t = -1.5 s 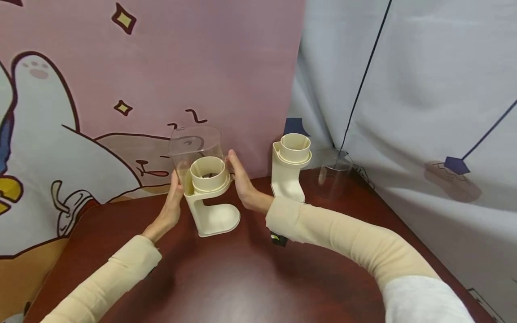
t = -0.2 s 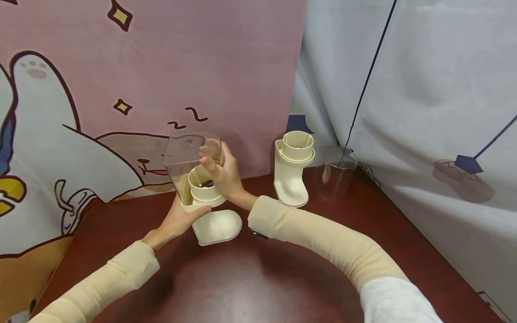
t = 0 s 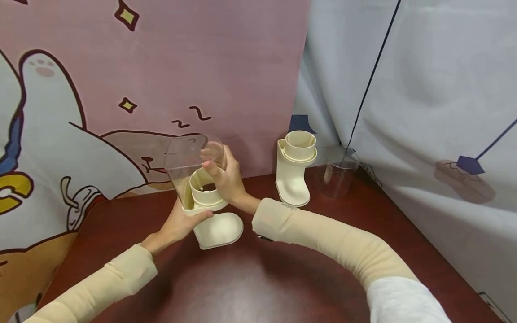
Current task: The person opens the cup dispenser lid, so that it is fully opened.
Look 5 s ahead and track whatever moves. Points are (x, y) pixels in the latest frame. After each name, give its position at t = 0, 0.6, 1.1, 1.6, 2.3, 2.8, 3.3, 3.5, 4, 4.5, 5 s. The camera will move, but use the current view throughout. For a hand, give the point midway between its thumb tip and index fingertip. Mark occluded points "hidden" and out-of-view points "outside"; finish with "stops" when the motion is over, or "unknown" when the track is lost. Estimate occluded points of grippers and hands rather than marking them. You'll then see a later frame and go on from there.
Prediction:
cream cup dispenser base: (211, 209) (206, 234) (204, 256) (203, 264) stops
clear plastic dispenser lid: (197, 170) (186, 195) (180, 217) (177, 227) (176, 220) (176, 223) (175, 222) (177, 215) (175, 209) (183, 165) (209, 157)
left hand: (212, 198) (206, 223) (201, 248) (188, 255) (195, 251) (199, 251) (197, 257) (197, 259) (197, 254) (193, 250) (192, 251)
right hand: (211, 153) (205, 177) (201, 201) (196, 214) (190, 207) (192, 206) (194, 204) (194, 199) (193, 189) (200, 143) (218, 139)

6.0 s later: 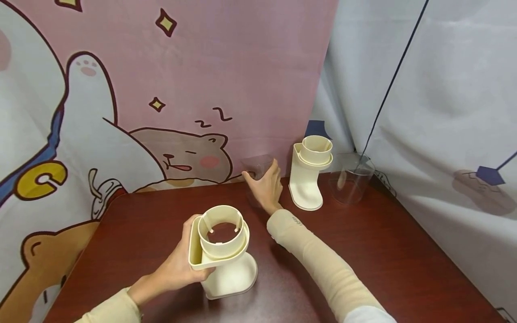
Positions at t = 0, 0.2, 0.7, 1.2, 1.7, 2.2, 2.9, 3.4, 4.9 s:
cream cup dispenser base: (223, 254) (224, 254) (223, 253) (222, 253) (226, 252) (226, 251) (218, 253) (213, 257) (207, 185)
left hand: (213, 243) (213, 243) (213, 243) (214, 243) (206, 233) (201, 236) (187, 220) (190, 218) (201, 154)
right hand: (265, 165) (265, 166) (265, 174) (262, 179) (263, 163) (217, 199) (222, 203) (222, 208) (222, 149)

